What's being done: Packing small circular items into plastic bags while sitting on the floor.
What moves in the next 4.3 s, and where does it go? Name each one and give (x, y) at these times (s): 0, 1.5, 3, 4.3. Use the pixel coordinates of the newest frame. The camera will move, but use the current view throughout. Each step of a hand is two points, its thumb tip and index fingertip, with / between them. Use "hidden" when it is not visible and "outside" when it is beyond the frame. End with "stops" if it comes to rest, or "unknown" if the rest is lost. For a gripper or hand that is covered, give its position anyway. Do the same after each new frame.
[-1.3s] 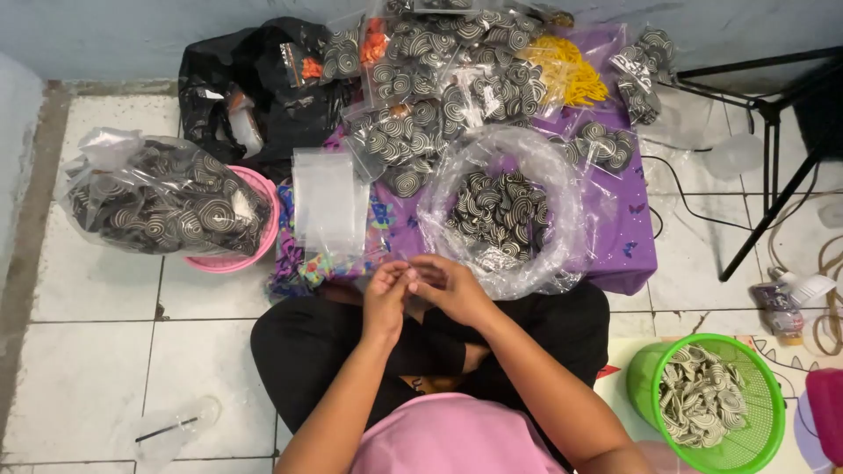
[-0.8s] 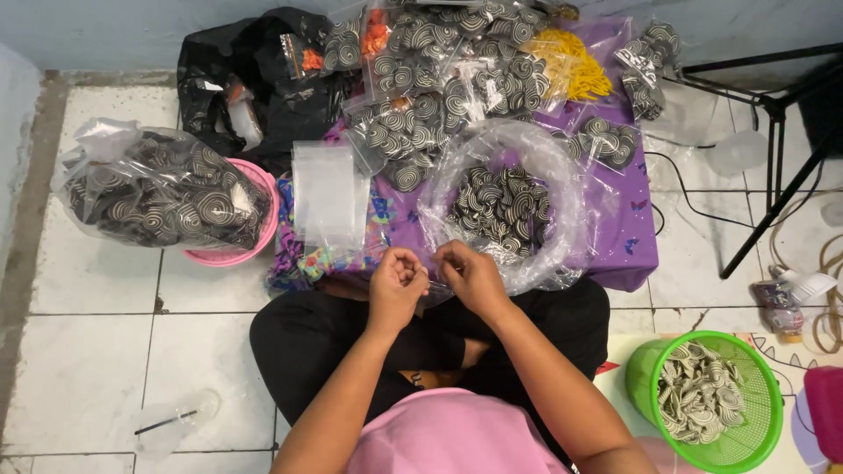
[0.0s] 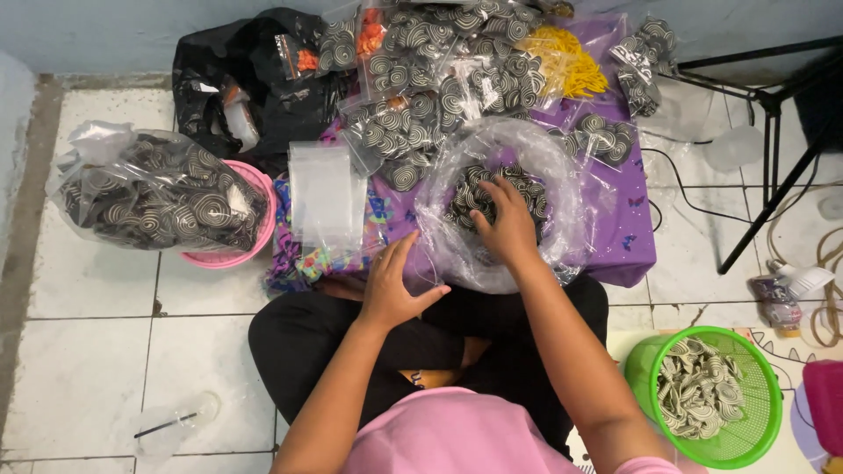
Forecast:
small clear zip bag: (421, 267) (453, 227) (470, 217) (464, 218)
left hand: (448, 290)/(415, 232) (480, 252)/(446, 198) (496, 238)/(461, 183) (491, 241)/(457, 191)
right hand: (475, 214)/(482, 184) (482, 221)/(478, 208) (485, 197)/(488, 181) (499, 208)/(503, 183)

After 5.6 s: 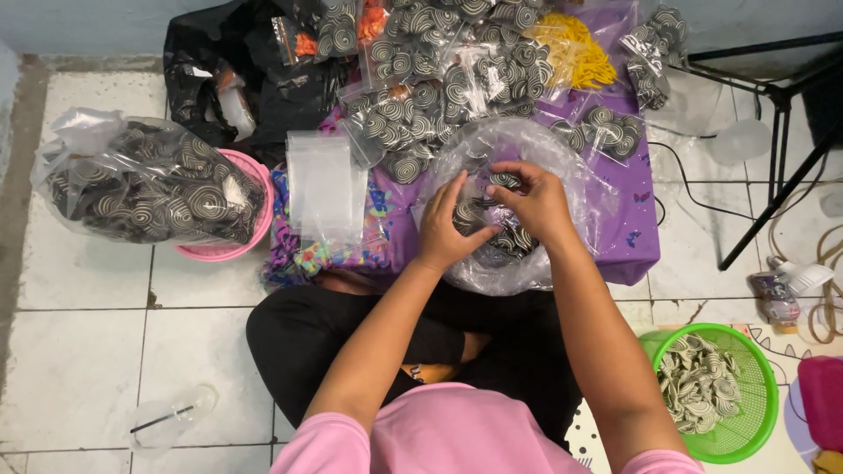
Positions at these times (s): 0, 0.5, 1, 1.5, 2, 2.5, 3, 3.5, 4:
small clear zip bag: (470, 211) (476, 206) (470, 207) (454, 208) (453, 208) (455, 211) (457, 213) (457, 211) (451, 206)
left hand: (502, 231)/(466, 172) (511, 228)/(473, 167) (497, 232)/(454, 167) (469, 223)/(440, 183) (471, 231)/(435, 180) (467, 228)/(445, 191) (468, 228)/(450, 191) (469, 230)/(450, 189) (461, 222)/(436, 185)
right hand: (487, 193)/(494, 165) (492, 193)/(491, 185) (506, 187)/(506, 184) (514, 198)/(506, 185) (465, 238)/(462, 216) (485, 217)/(486, 205) (490, 195)/(493, 174) (505, 196)/(495, 181) (475, 242)/(471, 211)

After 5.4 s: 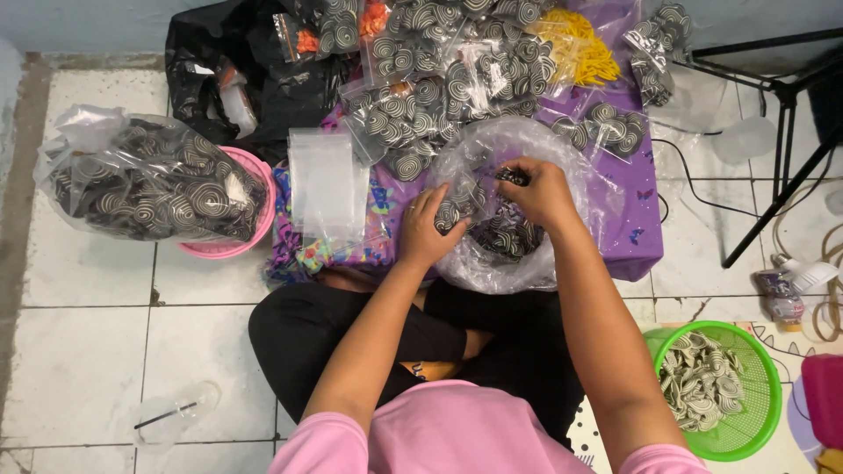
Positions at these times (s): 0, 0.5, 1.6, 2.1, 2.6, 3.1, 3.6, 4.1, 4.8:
small clear zip bag: (457, 205) (456, 204) (450, 192) (463, 208) (462, 212) (465, 212) (469, 222) stops
handful of black-and-white spiral snacks: (512, 176) (482, 182) hidden hidden hidden hidden hidden hidden hidden
left hand: (469, 224)/(449, 185) (469, 224)/(448, 184) (460, 208)/(427, 179) (482, 227)/(450, 181) (481, 232)/(448, 179) (491, 238)/(451, 179) (467, 205)/(455, 179) (457, 197)/(456, 188) (464, 200)/(461, 199)
right hand: (494, 192)/(496, 174) (489, 177)/(476, 165) (453, 242)/(452, 236) (478, 209)/(488, 175) (466, 223)/(470, 199) (482, 214)/(478, 210) (491, 214)/(498, 195) (498, 211)/(498, 207) (485, 213)/(489, 210)

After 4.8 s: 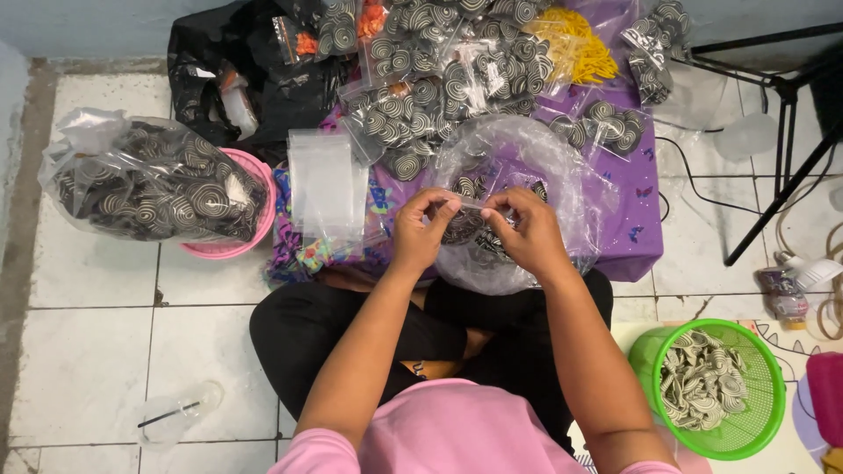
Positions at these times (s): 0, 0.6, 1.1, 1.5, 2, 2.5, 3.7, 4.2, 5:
small clear zip bag: (464, 220) (463, 229) (459, 228) (457, 232) (456, 224) (588, 118) stops
large clear bag of spiral snacks with rolled rim: (511, 203) (511, 203) (511, 203) (511, 203) (511, 203) (503, 207) (510, 204) (520, 169) (498, 174)
left hand: (461, 201)/(458, 199) (473, 210)/(470, 206) (456, 206)/(455, 205) (434, 200)/(436, 201) (389, 206)/(399, 199) (432, 236)/(418, 209) (476, 248)/(463, 251) (439, 210)/(406, 190) (441, 201)/(411, 178)
right hand: (482, 213)/(486, 211) (470, 216)/(476, 212) (476, 218)/(481, 219) (488, 220)/(493, 220) (447, 253)/(457, 248) (509, 197)/(504, 177) (499, 241)/(512, 205) (507, 214)/(524, 171) (470, 201)/(463, 188)

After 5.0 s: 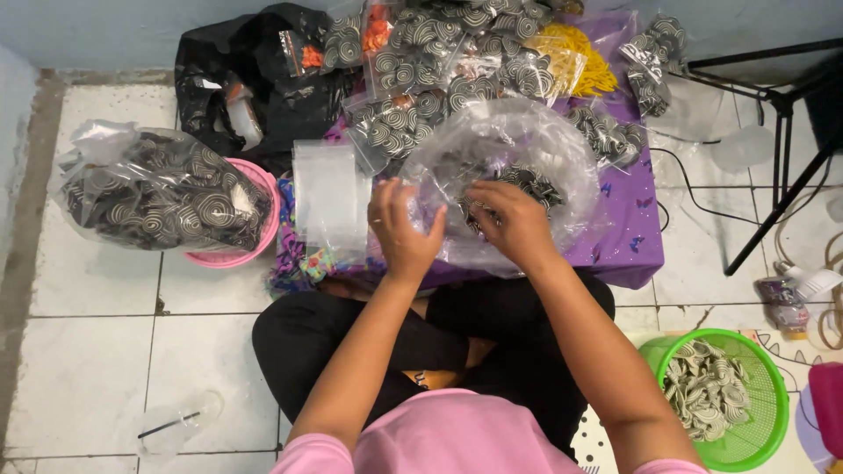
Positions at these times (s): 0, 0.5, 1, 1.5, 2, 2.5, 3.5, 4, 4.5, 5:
large clear bag of spiral snacks with rolled rim: (501, 184) (483, 203) (481, 215) (475, 212) (481, 206) (480, 202) (489, 202) (484, 207) (485, 200) (484, 197)
left hand: (443, 210)/(414, 187) (400, 188)/(417, 191) (380, 186)/(397, 187) (453, 229)/(456, 241) (415, 208)/(418, 202) (482, 252)/(468, 219) (485, 237)/(484, 224) (488, 222)/(465, 179) (454, 182)/(474, 161) (433, 276)/(454, 252)
right hand: (472, 210)/(465, 197) (553, 174)/(542, 181) (573, 185)/(557, 188) (489, 194)/(494, 153) (557, 176)/(541, 180) (559, 186)/(582, 166) (479, 220)/(478, 176) (477, 212)/(482, 174) (474, 235)/(474, 191) (507, 181)/(533, 129)

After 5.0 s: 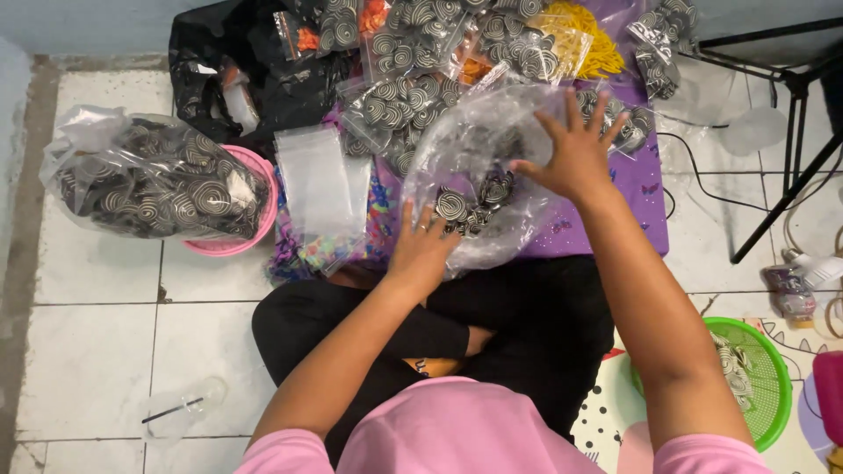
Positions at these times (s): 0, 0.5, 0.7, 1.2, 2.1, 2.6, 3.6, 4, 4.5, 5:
large clear bag of spiral snacks with rolled rim: (485, 182) (481, 186) (476, 192) (490, 196) (473, 196) (480, 194) stops
small clear zip bag: hidden hidden hidden hidden hidden (321, 189) (391, 255) (418, 278) (431, 270) (410, 271)
left hand: (434, 263)/(455, 239) (402, 196)/(402, 205) (374, 221)/(383, 206) (424, 248)/(410, 189) (420, 255)/(407, 168) (359, 248)/(321, 211) (393, 257)/(370, 227) (431, 316)/(421, 237) (452, 303)/(444, 238) (446, 294)/(419, 234)
right hand: (509, 166)/(536, 111) (493, 231)/(485, 197) (505, 234)/(500, 185) (526, 232)/(528, 168) (490, 237)/(490, 153) (494, 228)/(500, 194) (406, 283)/(402, 274) (434, 278)/(430, 271) (472, 194)/(459, 184) (479, 177)/(480, 180)

